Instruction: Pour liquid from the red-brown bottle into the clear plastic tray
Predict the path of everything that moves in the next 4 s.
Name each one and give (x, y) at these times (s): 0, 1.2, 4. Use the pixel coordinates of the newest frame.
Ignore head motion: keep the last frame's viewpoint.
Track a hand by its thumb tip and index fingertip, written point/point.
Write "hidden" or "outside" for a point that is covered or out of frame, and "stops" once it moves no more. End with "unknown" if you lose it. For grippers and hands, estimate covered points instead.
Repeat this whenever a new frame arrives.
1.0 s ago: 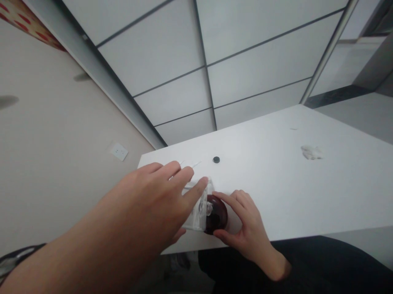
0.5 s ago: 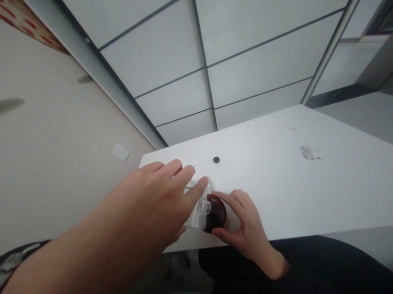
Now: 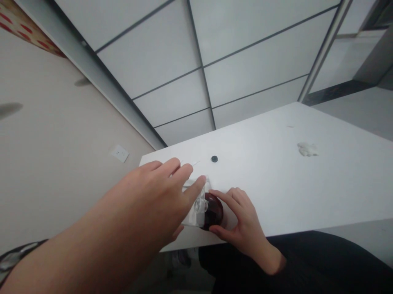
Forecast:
clear square container: (195, 204) (203, 208) hidden

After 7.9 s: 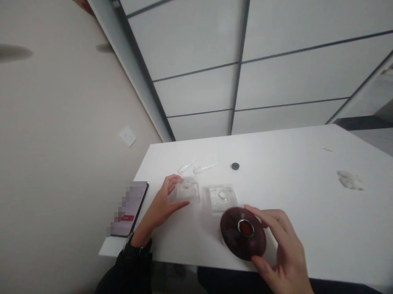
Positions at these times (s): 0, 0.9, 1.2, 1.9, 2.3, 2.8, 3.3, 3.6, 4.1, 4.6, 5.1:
red-brown round bottle: (243, 234) (252, 234) (275, 228) (292, 213) (292, 215) (279, 215) (248, 227) (244, 226) (242, 226) (245, 227) (242, 225)
clear square container: (221, 198) (221, 198) (221, 198) (221, 198) (221, 199) (215, 215) (208, 223) (206, 219) (211, 216) (209, 213) (208, 213)
left hand: (189, 201)/(180, 180) (191, 203)/(175, 170) (188, 197)/(176, 171) (221, 222)/(211, 187) (223, 213)/(204, 180) (216, 231)/(201, 192) (211, 247)/(199, 196) (215, 242)/(206, 191) (225, 246)/(221, 190) (224, 243)/(225, 188) (222, 241)/(226, 187)
right hand: (251, 252)/(247, 210) (235, 239)/(251, 210) (252, 230)/(278, 202) (266, 214)/(299, 189) (265, 214)/(297, 189) (258, 219)/(282, 191) (230, 246)/(245, 203) (229, 246)/(239, 201) (229, 247)/(242, 197) (229, 248)/(245, 198) (229, 246)/(240, 198)

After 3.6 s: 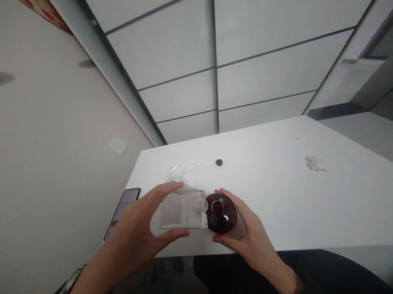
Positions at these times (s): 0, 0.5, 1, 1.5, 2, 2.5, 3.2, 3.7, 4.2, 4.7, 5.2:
clear square container: (182, 210) (182, 206) (182, 204) (181, 204) (181, 204) (182, 204) (184, 205) (185, 205) (186, 204) (187, 205) (190, 206)
left hand: (190, 227)/(182, 186) (192, 228)/(191, 184) (194, 226)/(195, 182) (193, 225)/(196, 181) (192, 223)/(196, 181) (190, 222)/(197, 180) (192, 221)/(200, 182) (185, 220)/(200, 182) (180, 218)/(201, 182) (182, 216)/(202, 183) (182, 218)/(205, 185)

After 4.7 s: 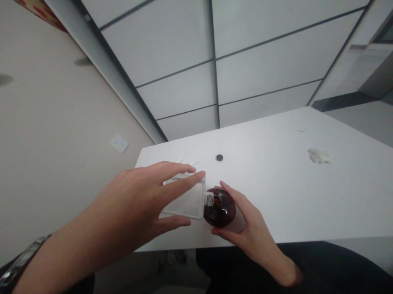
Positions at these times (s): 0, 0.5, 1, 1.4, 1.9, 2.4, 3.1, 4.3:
clear square container: (185, 199) (188, 200) (193, 200) (194, 200) (195, 200) (197, 202) (202, 201) (212, 207)
left hand: (181, 210)/(200, 177) (181, 213)/(202, 179) (182, 208)/(206, 179) (181, 205)/(206, 178) (185, 198)/(207, 182) (177, 203)/(206, 182) (190, 203)/(205, 179) (197, 209)/(218, 187)

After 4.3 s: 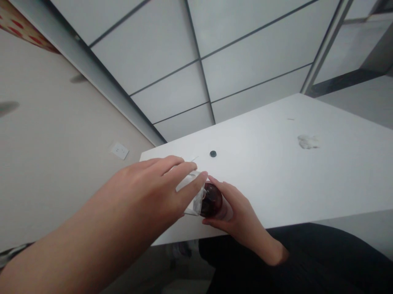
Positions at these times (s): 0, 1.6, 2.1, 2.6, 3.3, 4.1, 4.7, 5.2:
red-brown round bottle: (213, 202) (217, 204) (220, 204) (217, 204) (211, 202) (219, 196) (223, 172) (222, 167)
clear square container: (195, 199) hidden hidden hidden (175, 184) (191, 177) (194, 178) (194, 178)
right hand: (202, 219)/(207, 177) (199, 219)/(206, 180) (200, 217)/(206, 179) (199, 218)/(207, 179) (202, 216)/(207, 182) (215, 208)/(219, 179) (221, 183)/(229, 162) (218, 179)/(230, 156)

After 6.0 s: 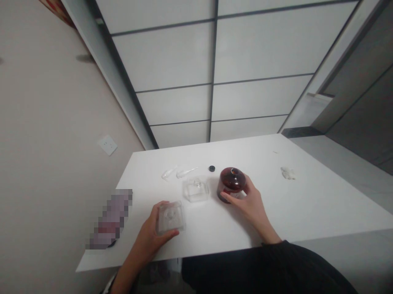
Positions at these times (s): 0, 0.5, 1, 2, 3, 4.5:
red-brown round bottle: (232, 183) (246, 200) (239, 215) (224, 215) (219, 212) (218, 211)
clear square container: (171, 218) (196, 225) (203, 226) stops
left hand: (173, 227)/(166, 205) (199, 242)/(191, 212) (206, 244)/(195, 211) (211, 247)/(197, 211) stops
right hand: (221, 191)/(231, 174) (235, 209)/(245, 183) (237, 221)/(231, 195) (236, 214)/(221, 197) (235, 216)/(213, 192) (236, 212)/(211, 189)

